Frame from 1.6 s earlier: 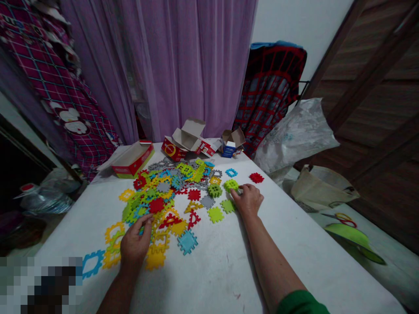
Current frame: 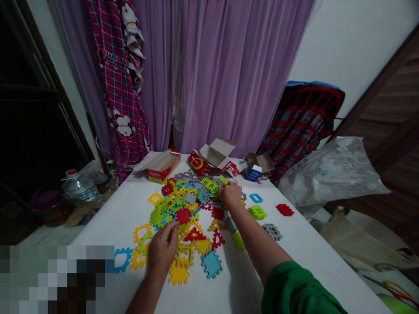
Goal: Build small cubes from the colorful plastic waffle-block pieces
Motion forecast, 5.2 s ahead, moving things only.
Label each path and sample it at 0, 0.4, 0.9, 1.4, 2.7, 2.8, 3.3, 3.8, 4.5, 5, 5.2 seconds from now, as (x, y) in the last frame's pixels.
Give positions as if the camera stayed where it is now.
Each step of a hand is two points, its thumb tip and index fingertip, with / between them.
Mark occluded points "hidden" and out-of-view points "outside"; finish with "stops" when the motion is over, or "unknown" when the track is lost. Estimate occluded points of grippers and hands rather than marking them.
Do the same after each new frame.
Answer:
lime green square waffle piece with cutout: hidden hidden hidden (220, 230) (221, 227) (221, 227) (220, 227) (226, 226) (259, 209) stops
right hand: (220, 187)/(224, 190) (224, 191)/(225, 193) (218, 188)/(220, 191) (237, 239)/(234, 235) (230, 236)/(232, 228) (228, 237)/(231, 226) (224, 238)/(229, 229) (227, 235)/(232, 230) (262, 214)/(267, 213) stops

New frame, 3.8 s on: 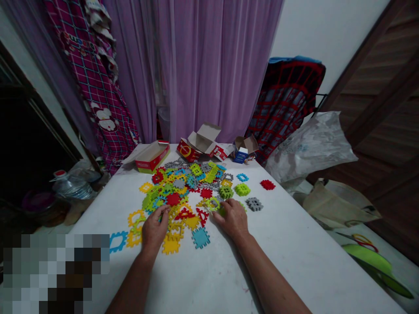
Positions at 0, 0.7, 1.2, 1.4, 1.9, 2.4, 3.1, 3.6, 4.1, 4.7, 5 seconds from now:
lime green square waffle piece with cutout: (213, 204) (243, 187) stops
lime green perforated square waffle piece: (196, 169) (196, 169) (196, 169) (196, 169) (196, 169) (196, 169) (196, 169) (196, 169) (196, 169) (201, 174) (198, 204)
right hand: (214, 211)/(220, 207) (246, 191)/(251, 189) (244, 191)/(250, 190) (245, 191)/(250, 190) (256, 194)/(252, 190) (255, 194)/(250, 192) (255, 194)/(251, 193) (223, 178)/(223, 180) (204, 173)/(208, 172) (204, 175)/(204, 176) (209, 200)/(205, 197)

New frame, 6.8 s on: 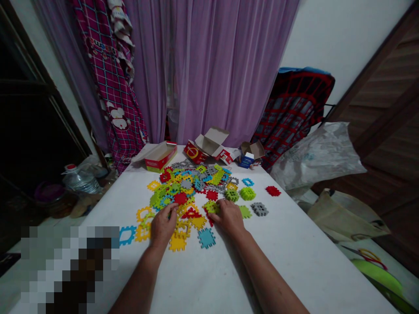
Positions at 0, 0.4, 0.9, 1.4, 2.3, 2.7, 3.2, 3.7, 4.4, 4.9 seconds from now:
lime green perforated square waffle piece: (211, 208) (210, 209) (210, 209) (210, 209) (214, 205) (213, 206) (215, 205) (214, 205) (249, 195) (248, 191)
right hand: (210, 213)/(216, 205) (223, 217)/(221, 213) (216, 216)/(216, 210) (218, 214)/(215, 209) (216, 211)/(219, 207) (220, 210)/(215, 207) (216, 212)/(223, 210) (216, 211)/(221, 209) (250, 201)/(251, 206) (251, 194)/(253, 197)

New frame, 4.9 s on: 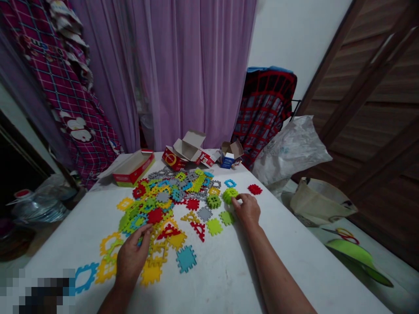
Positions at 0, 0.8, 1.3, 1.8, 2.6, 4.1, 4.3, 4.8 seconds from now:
gray solid square waffle piece: (163, 196) (163, 196) (163, 196) (163, 196) (171, 205) (186, 216) stops
right hand: (233, 198)/(235, 200) (232, 199)/(234, 202) (226, 198)/(227, 202) (176, 215)/(174, 215) (168, 210)/(171, 195) (208, 221)/(209, 217) (205, 221)/(208, 217) (213, 215)/(212, 214)

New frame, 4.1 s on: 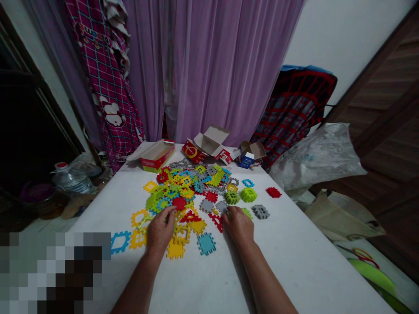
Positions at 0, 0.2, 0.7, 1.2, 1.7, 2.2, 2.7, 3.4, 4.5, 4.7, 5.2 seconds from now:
gray solid square waffle piece: (206, 206) (206, 206) (206, 206) (206, 206) (206, 206) (206, 206) (206, 206) (206, 206) (222, 208) stops
right hand: (226, 214)/(226, 210) (223, 213)/(226, 210) (231, 209)/(230, 208) (222, 212)/(230, 212) (225, 212)/(229, 209) (219, 209)/(224, 211) (221, 210)/(226, 211) (220, 222)/(221, 228) (224, 211)/(231, 211) (222, 210)/(228, 210) (225, 216)/(227, 213)

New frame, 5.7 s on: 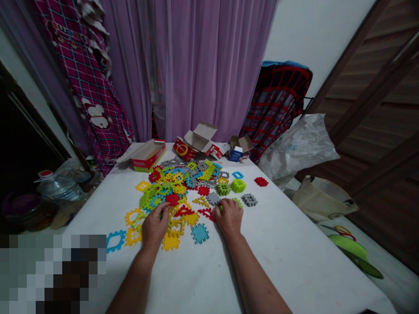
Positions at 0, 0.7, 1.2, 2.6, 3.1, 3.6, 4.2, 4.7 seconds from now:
gray perforated waffle piece: hidden hidden hidden hidden (200, 166) (208, 173) (264, 206) (263, 208)
right hand: (218, 207)/(218, 206) (214, 206)/(218, 203) (214, 205)/(219, 201) (200, 191)/(199, 194) (199, 169)/(204, 165) (208, 176)/(209, 167) (266, 212)/(266, 203) (268, 216)/(270, 206)

